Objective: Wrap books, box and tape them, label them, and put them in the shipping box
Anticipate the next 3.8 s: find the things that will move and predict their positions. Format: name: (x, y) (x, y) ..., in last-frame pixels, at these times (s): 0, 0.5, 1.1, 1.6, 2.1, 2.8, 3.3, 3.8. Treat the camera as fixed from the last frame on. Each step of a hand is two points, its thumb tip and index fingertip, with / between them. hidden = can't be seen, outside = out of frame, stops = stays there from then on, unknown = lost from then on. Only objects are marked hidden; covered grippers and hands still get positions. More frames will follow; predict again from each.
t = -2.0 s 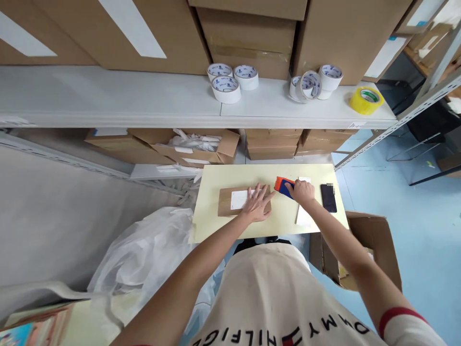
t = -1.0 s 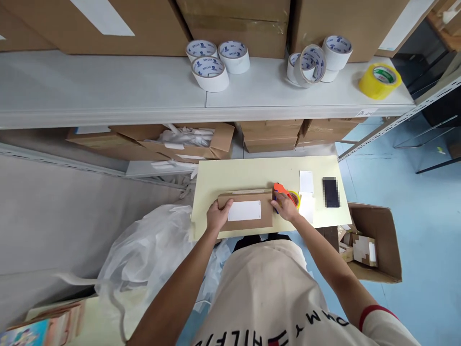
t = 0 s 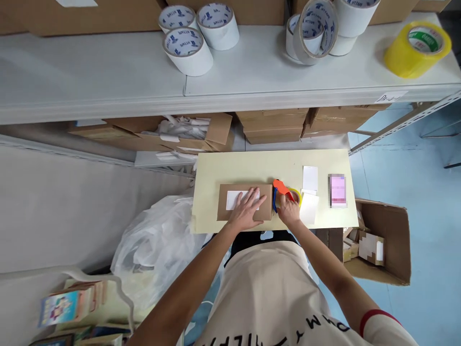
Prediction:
small cardboard box: (244, 203) (232, 200) (229, 202) (229, 202) (229, 202) (231, 206) (228, 206) (236, 197)
orange and blue tape dispenser: (286, 195) (285, 196) (274, 213) (275, 246) (278, 228) (254, 243) (256, 240) (265, 190)
left hand: (261, 222)/(265, 196) (246, 218)/(250, 195) (250, 204)/(253, 193) (271, 241)/(270, 239) (280, 212)/(274, 214) (258, 200)/(254, 199) (237, 222)/(251, 212) (247, 181)/(251, 171)
right hand: (279, 207)/(281, 194) (270, 206)/(277, 196) (276, 232)/(280, 214) (276, 269)/(283, 249) (286, 225)/(284, 226) (260, 235)/(255, 238) (266, 230)/(256, 233) (266, 190)/(269, 178)

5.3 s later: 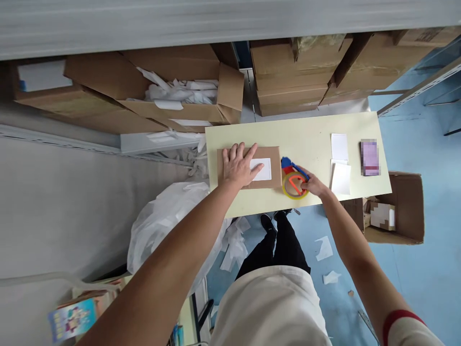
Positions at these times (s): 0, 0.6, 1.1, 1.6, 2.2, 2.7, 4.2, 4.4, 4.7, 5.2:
small cardboard box: (250, 167) (260, 157) (264, 151) (264, 151) (254, 163) (253, 163) (260, 160) (260, 160) (260, 160) (253, 166)
orange and blue tape dispenser: (294, 179) (293, 155) (295, 146) (302, 178) (297, 154) (285, 198) outside outside outside outside
left hand: (261, 164)/(255, 144) (263, 157)/(238, 140) (274, 150)/(260, 122) (269, 147)/(245, 126) (282, 170)/(269, 140) (283, 169)/(270, 140) outside outside (291, 49)/outside (235, 184)/(230, 178)
right hand: (301, 188)/(295, 168) (299, 161)/(294, 146) (302, 153)/(292, 137) (307, 186)/(304, 167) (302, 161)/(293, 146) (294, 202)/(279, 190) outside outside (333, 48)/outside (286, 181)/(282, 162)

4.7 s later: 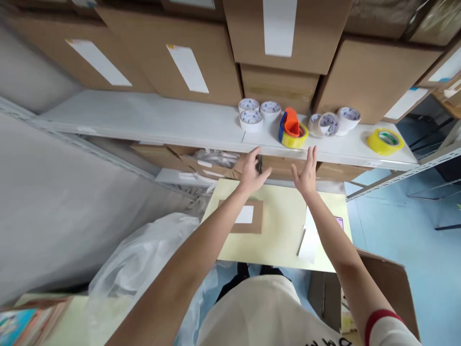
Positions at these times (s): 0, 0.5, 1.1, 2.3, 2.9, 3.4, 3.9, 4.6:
small cardboard box: (243, 216) (240, 221) (248, 235) (246, 227) stops
white shipping label: (308, 245) (308, 245) (308, 245) (310, 244) (314, 212) (314, 212) (315, 211) (318, 211)
left hand: (268, 171)/(261, 152) (221, 233)/(220, 227) (230, 229)/(232, 221) (284, 249)/(290, 242) (305, 228)/(306, 222) (306, 226)/(308, 222) (310, 216)/(309, 214) (311, 214)/(308, 217)
right hand: (292, 171)/(305, 154) (264, 241)/(265, 223) (266, 234)/(280, 223) (304, 261)/(306, 241) (313, 226)/(310, 216) (315, 225)/(311, 225) (319, 224)/(314, 226) (321, 216)/(323, 207)

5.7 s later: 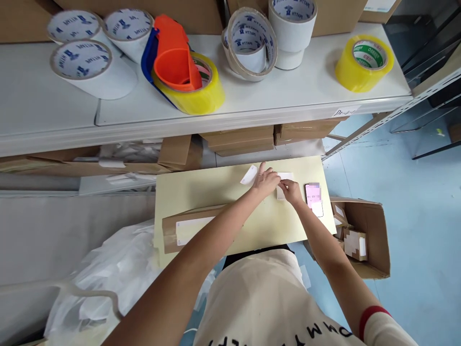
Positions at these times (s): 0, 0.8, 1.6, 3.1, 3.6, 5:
white shipping label: (249, 175) (263, 180) (184, 279) (135, 314) (167, 307) (180, 279)
label backing paper: hidden hidden hidden hidden (151, 307) (75, 174)
left hand: (273, 180)/(277, 185) (261, 167)/(263, 169) (176, 310)/(189, 290) (164, 336)/(176, 330) (175, 326)/(177, 328) (73, 177)/(71, 179)
right hand: (279, 182)/(276, 185) (280, 182)/(292, 169) (208, 282)/(232, 257) (171, 328)/(182, 311) (191, 313)/(202, 303) (185, 303)/(202, 295)

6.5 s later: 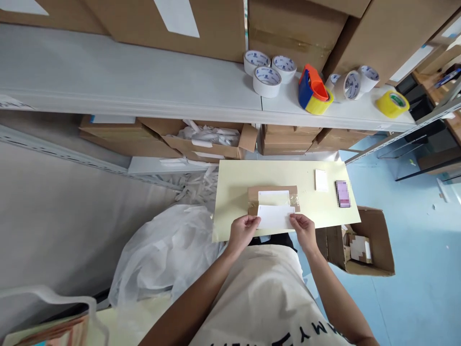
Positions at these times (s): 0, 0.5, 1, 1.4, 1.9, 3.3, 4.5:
white shipping label: (276, 217) (274, 199) stops
left hand: (262, 217)/(259, 222) (264, 202)/(261, 207) (262, 202)/(260, 207) (258, 203)/(256, 211) (270, 211)/(271, 192) (262, 208)/(260, 191) (261, 205)/(251, 200)
right hand: (290, 216)/(289, 216) (286, 199)/(285, 199) (285, 199)/(283, 198) (286, 199)/(285, 198) (278, 206)/(277, 192) (282, 208)/(285, 194) (281, 206)/(295, 194)

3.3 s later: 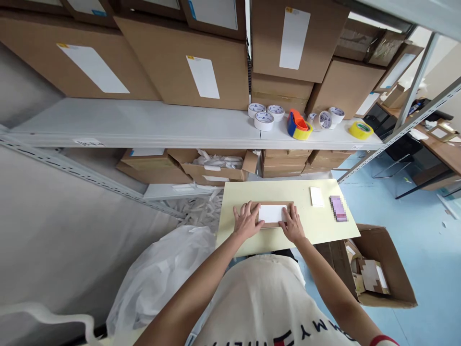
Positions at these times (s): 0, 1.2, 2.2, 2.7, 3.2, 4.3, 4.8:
small cardboard box: (271, 214) (272, 214) (285, 221) (375, 237) hidden (400, 274) hidden
white shipping label: (272, 213) (273, 213) (283, 227) (354, 250) hidden hidden hidden
left hand: (262, 220)/(260, 205) (261, 219)/(252, 216) (268, 217)/(263, 211) (344, 225)/(335, 220) unknown
right hand: (281, 221)/(283, 207) (280, 218)/(292, 208) (301, 223)/(304, 217) (383, 258)/(377, 254) unknown

